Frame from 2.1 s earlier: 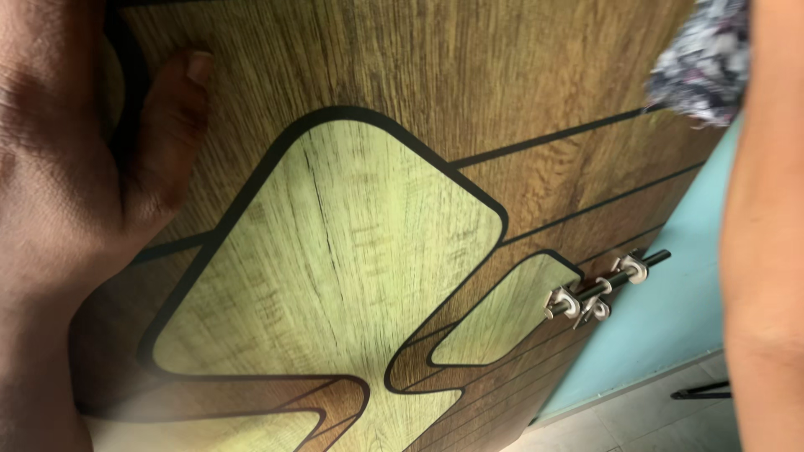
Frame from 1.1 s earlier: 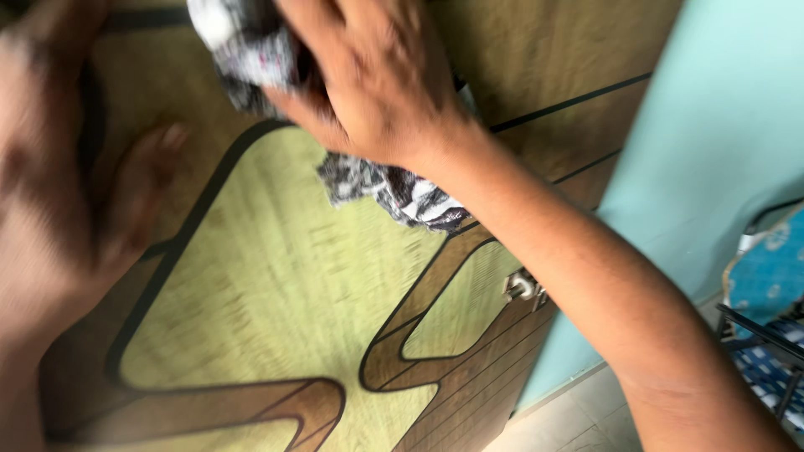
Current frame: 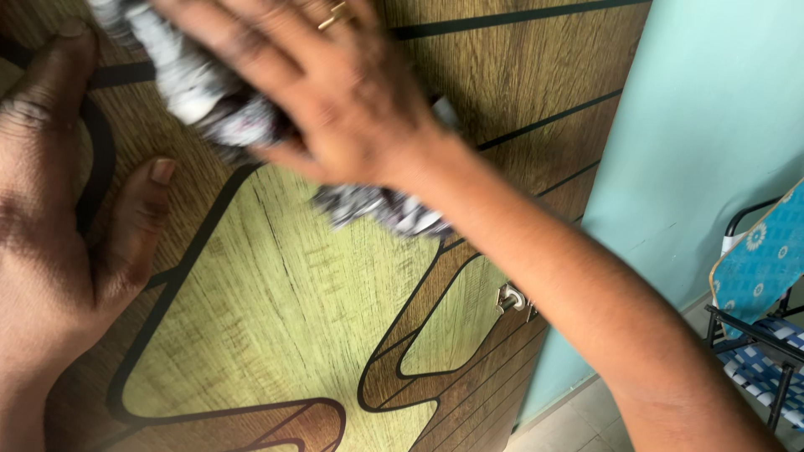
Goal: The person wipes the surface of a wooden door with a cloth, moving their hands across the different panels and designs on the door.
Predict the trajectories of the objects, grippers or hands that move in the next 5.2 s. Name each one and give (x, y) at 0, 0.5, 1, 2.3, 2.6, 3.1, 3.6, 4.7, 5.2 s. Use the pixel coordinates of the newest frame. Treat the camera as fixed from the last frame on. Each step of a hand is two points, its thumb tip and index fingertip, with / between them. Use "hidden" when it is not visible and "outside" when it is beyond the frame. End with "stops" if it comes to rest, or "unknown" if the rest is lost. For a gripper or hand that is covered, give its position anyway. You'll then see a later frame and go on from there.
black-and-white patterned cloth: (258, 123) (352, 153) (414, 173) (308, 265) (361, 306) (435, 286) (424, 325) (375, 372) (383, 377)
left hand: (151, 157)/(75, 45) (152, 148)/(88, 54) (165, 147)/(93, 55) (135, 169)/(44, 77) (139, 184)/(52, 96) (165, 195)/(90, 115) (180, 214)/(112, 140) (348, 427)/(324, 389) (375, 440)/(332, 402)

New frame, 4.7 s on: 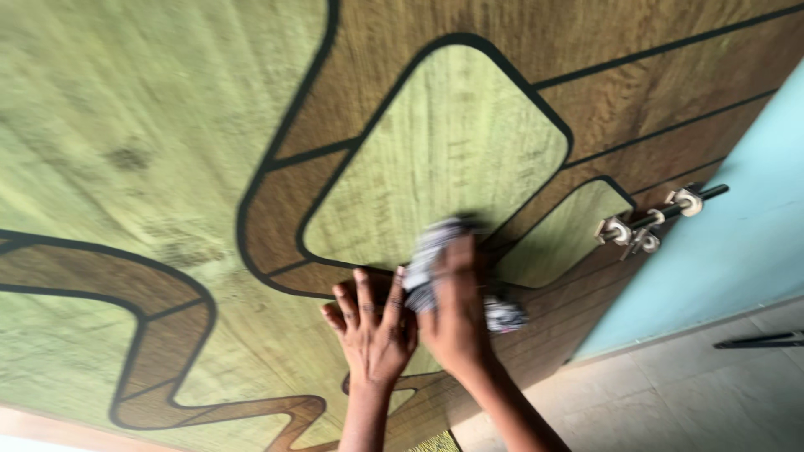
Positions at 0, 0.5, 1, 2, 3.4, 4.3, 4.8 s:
black-and-white patterned cloth: (450, 266) (462, 265) (436, 244) (477, 266) (509, 269) (519, 259) (491, 266)
left hand: (411, 311)/(399, 273) (439, 319)/(412, 275) (432, 311)/(423, 275) (468, 339)/(451, 297) (484, 323)/(486, 295) (515, 304)/(503, 279) (489, 303)/(463, 278)
right hand: (434, 291)/(452, 246) (456, 287)/(481, 235) (439, 288)/(443, 238) (457, 289)/(493, 254) (495, 291)/(518, 259) (517, 289)/(524, 250) (476, 292)/(493, 254)

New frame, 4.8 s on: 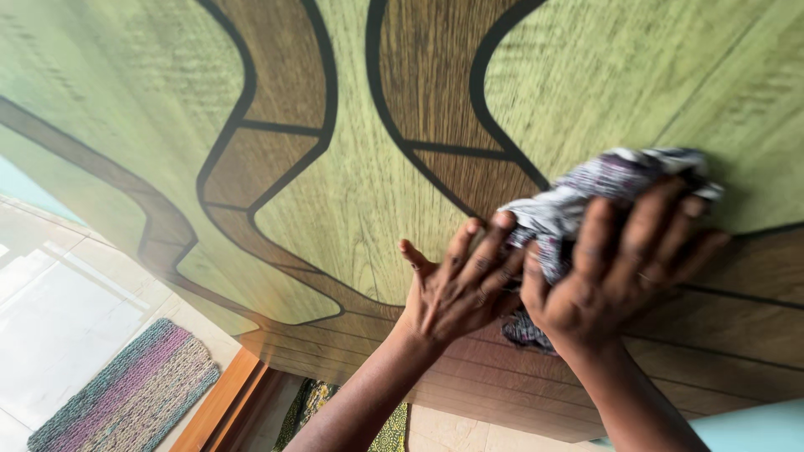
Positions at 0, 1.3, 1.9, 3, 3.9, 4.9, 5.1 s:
black-and-white patterned cloth: (584, 213) (624, 183) (555, 296) (483, 259) (454, 231) (502, 237) (411, 209)
left hand: (536, 288)/(527, 228) (702, 188)/(650, 39) (563, 308)/(531, 237) (482, 225)/(427, 187) (470, 189)/(409, 155) (527, 238)/(523, 176) (425, 175)/(369, 124)
right hand: (534, 242)/(604, 191) (573, 158)/(591, 69) (523, 285)/(509, 245) (559, 226)/(574, 179) (569, 229)/(574, 186) (578, 226)/(585, 179) (580, 225)/(590, 178)

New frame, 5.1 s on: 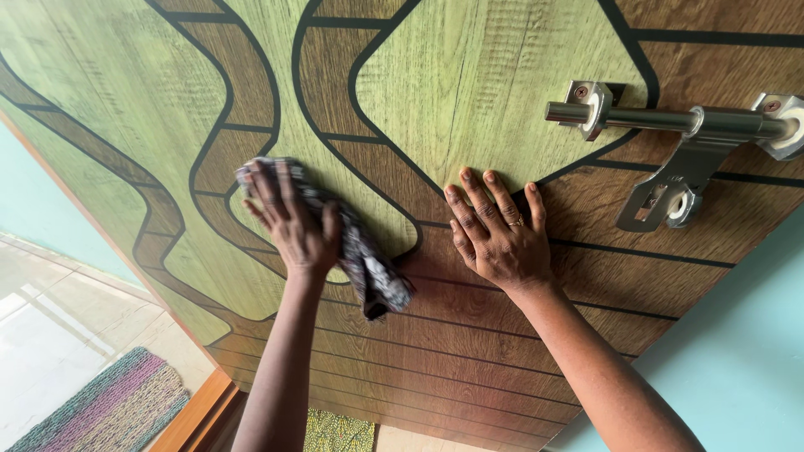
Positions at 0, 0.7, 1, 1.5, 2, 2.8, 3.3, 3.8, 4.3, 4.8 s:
black-and-white patterned cloth: (329, 232) (297, 202) (319, 221) (313, 231) (422, 232) (414, 267) (384, 242) (289, 217) (388, 227) (293, 258)
left hand: (338, 204)/(288, 167) (289, 167)/(234, 140) (330, 181)/(270, 164) (300, 190)/(243, 176) (431, 202)/(394, 157) (420, 236)/(376, 206) (410, 217)/(376, 173) (294, 186)/(235, 158) (406, 205)/(375, 152) (272, 212)/(223, 216)

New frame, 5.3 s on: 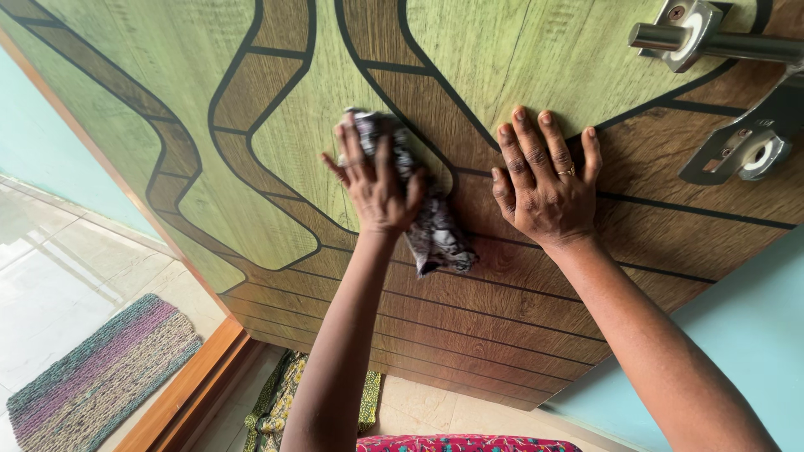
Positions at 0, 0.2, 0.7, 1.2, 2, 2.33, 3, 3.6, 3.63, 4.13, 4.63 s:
black-and-white patterned cloth: (408, 188) (371, 233) (451, 184) (401, 224) (425, 210) (376, 154) (361, 137) (440, 201) (443, 193) (515, 154) (517, 142)
left hand: (417, 169)/(381, 127) (357, 191)/(308, 170) (474, 172)/(454, 125) (405, 194)/(364, 159) (453, 214)/(452, 164) (392, 124)/(359, 69) (360, 97)/(300, 67) (481, 201)/(476, 145) (485, 197)/(478, 137) (490, 161)/(543, 84) (424, 61)/outside
right hand: (496, 171)/(503, 126) (498, 167)/(504, 122) (496, 172)/(502, 125) (494, 172)/(501, 128) (493, 173)/(498, 129) (489, 173)/(496, 129) (489, 168)/(494, 124) (489, 169)/(493, 121) (492, 166)/(493, 121) (420, 190)/(445, 144) (491, 124)/(485, 83)

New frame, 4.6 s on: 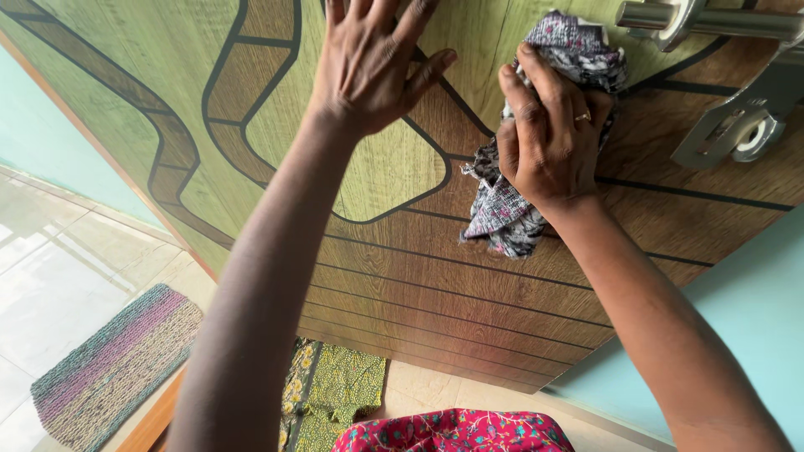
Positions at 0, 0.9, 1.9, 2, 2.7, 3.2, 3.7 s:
black-and-white patterned cloth: (540, 138) (550, 164) (515, 169) (521, 124) (545, 136) (453, 115) (286, 91)
left hand: (450, 49)/outside (447, 56)/outside (410, 31)/outside (408, 28)/outside (405, 31)/outside (464, 73)/(441, 10) (311, 37)/(248, 1)
right hand: (513, 118)/(512, 75) (524, 141)/(541, 93) (475, 156)/(473, 102) (489, 110)/(497, 42) (495, 118)/(559, 48) (457, 45)/outside (473, 92)/(493, 22)

